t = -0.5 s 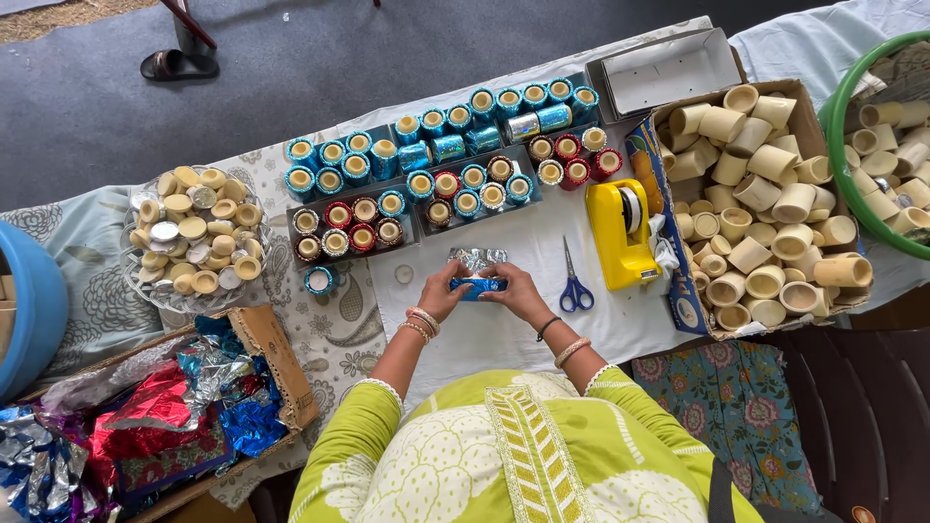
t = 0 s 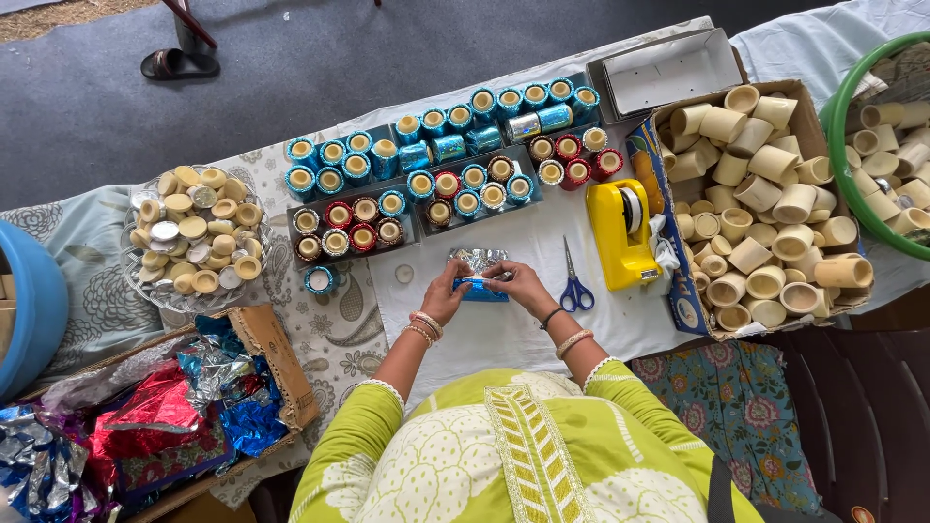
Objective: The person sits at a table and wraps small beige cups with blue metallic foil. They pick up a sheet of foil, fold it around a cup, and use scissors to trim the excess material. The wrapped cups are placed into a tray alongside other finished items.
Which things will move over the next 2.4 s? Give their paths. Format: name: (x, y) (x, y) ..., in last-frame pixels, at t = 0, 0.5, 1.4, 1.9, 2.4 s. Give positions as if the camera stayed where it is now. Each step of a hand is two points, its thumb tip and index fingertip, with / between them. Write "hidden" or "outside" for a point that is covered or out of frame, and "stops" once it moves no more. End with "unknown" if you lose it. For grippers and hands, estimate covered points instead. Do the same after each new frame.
right hand: (486, 286)/(485, 276) (487, 282)/(485, 274) (664, 269)/(664, 263) (647, 259)/(652, 256) (654, 266)/(656, 259)

